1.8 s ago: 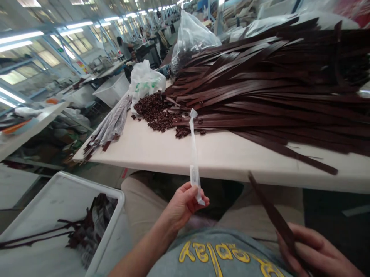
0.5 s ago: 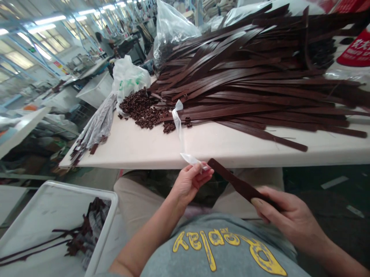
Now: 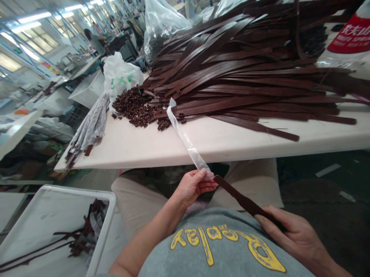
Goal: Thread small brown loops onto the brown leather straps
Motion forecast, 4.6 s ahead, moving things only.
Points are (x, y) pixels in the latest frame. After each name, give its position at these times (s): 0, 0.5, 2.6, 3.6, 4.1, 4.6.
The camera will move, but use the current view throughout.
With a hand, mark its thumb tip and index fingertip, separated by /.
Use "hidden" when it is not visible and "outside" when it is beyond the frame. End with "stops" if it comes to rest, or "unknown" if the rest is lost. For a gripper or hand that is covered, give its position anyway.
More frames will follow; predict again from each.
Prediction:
brown leather strap: (272, 221) (268, 224) (235, 197) (221, 192) (233, 195) (273, 196)
translucent white sleeve: (190, 146) (189, 147) (205, 163) (211, 186) (220, 190) (270, 196)
left hand: (207, 168)/(211, 175) (207, 164)/(209, 170) (225, 179)/(226, 174) (208, 179)/(211, 176) (204, 176)/(206, 170) (197, 173)/(196, 167)
right hand: (256, 218)/(249, 215) (252, 217)/(249, 223) (232, 197)/(232, 206) (220, 196)/(222, 203) (231, 198)/(241, 211) (276, 186)/(271, 185)

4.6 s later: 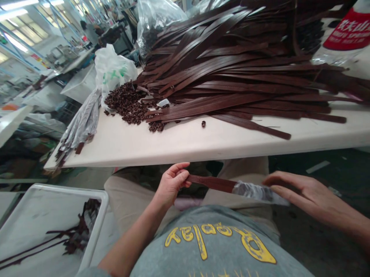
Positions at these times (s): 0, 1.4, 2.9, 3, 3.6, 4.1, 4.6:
brown leather strap: (263, 194) (256, 184) (263, 182) (261, 182) (252, 187) (251, 187) (239, 189)
translucent white sleeve: (260, 193) (266, 184) (272, 184) (268, 184) (261, 189) (259, 188) (254, 191)
small brown loop: (203, 124) (203, 124) (204, 166) (202, 168) (191, 171) (189, 172) (200, 179)
left hand: (189, 172)/(188, 165) (204, 180)/(206, 178) (208, 173)/(206, 164) (204, 174)/(203, 168) (192, 175)/(192, 171) (191, 177)/(191, 172) (199, 184)/(198, 177)
right hand: (266, 184)/(262, 182) (211, 178)/(209, 181) (211, 167)/(209, 172) (207, 170)/(205, 173) (203, 177)/(204, 181) (202, 182)/(201, 176) (199, 183)/(204, 188)

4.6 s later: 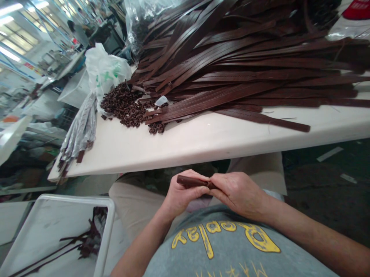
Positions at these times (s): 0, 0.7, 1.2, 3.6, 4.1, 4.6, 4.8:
brown leather strap: (254, 193) (246, 195) (228, 191) hidden hidden hidden hidden
translucent white sleeve: (273, 195) (237, 190) (217, 187) hidden hidden hidden hidden
small brown loop: (209, 185) (209, 187) (198, 181) hidden hidden hidden hidden
brown leather strap: hidden hidden hidden (239, 90) (232, 93) (224, 153) (256, 171)
left hand: (209, 190)/(207, 181) (209, 192)/(205, 184) (196, 185)/(195, 176) unknown
right hand: (209, 188)/(214, 192) (209, 192)/(214, 194) (218, 196)/(210, 186) (218, 103)/(215, 97) (218, 99)/(217, 95) (244, 146)/(237, 150) (286, 175)/(269, 169)

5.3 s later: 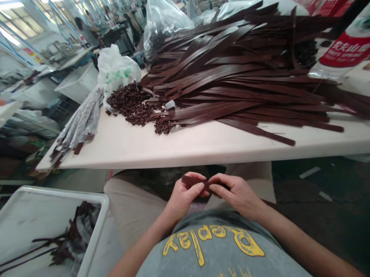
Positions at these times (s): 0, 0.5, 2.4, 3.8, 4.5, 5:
brown leather strap: (257, 202) (257, 186) hidden (254, 180) (254, 184) (249, 188)
small brown loop: hidden hidden (153, 128) (195, 167) (190, 172) (197, 178)
left hand: (203, 183)/(202, 179) (201, 178)/(201, 184) (154, 132)/(158, 126) (194, 172)/(193, 161) (191, 174)/(191, 170) (199, 180)/(197, 175)
right hand: (211, 186)/(208, 188) (210, 181)/(205, 175) unknown

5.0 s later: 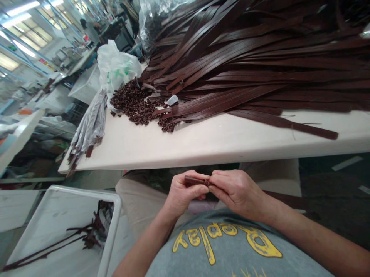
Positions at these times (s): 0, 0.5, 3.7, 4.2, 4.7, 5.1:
brown leather strap: (272, 198) (266, 199) hidden hidden (282, 197) (246, 177)
translucent white sleeve: (172, 100) (172, 100) (172, 100) (168, 98) (178, 147) (184, 158)
left hand: (207, 186)/(206, 179) (207, 188)/(205, 180) (156, 110)/(155, 114) (162, 102)/(164, 108) (173, 160)/(171, 164) (172, 167)/(176, 171)
right hand: (208, 185)/(210, 192) (217, 188)/(220, 195) unknown

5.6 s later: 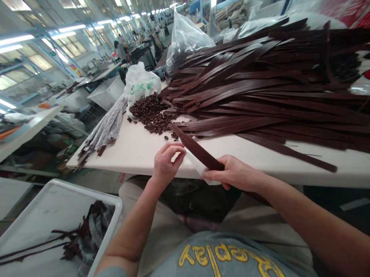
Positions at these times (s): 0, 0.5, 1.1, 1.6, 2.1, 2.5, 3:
brown leather strap: (246, 186) (245, 182) (243, 180) (240, 173) (320, 199) (283, 222) (269, 213)
translucent white sleeve: (197, 165) (196, 162) (202, 166) (203, 166) (203, 158) (196, 149) (204, 167)
left hand: (183, 152)/(183, 153) (217, 177)/(222, 182) (220, 190)/(215, 189) (230, 200)/(227, 199) (213, 160)/(210, 168) (201, 144)/(204, 152) (234, 180)/(233, 181)
right hand: (202, 175)/(207, 181) (203, 160)/(209, 167) (207, 160)/(213, 168) (211, 160)/(207, 159) (294, 173)/(282, 178) (264, 215)/(255, 219) (244, 198)/(241, 207)

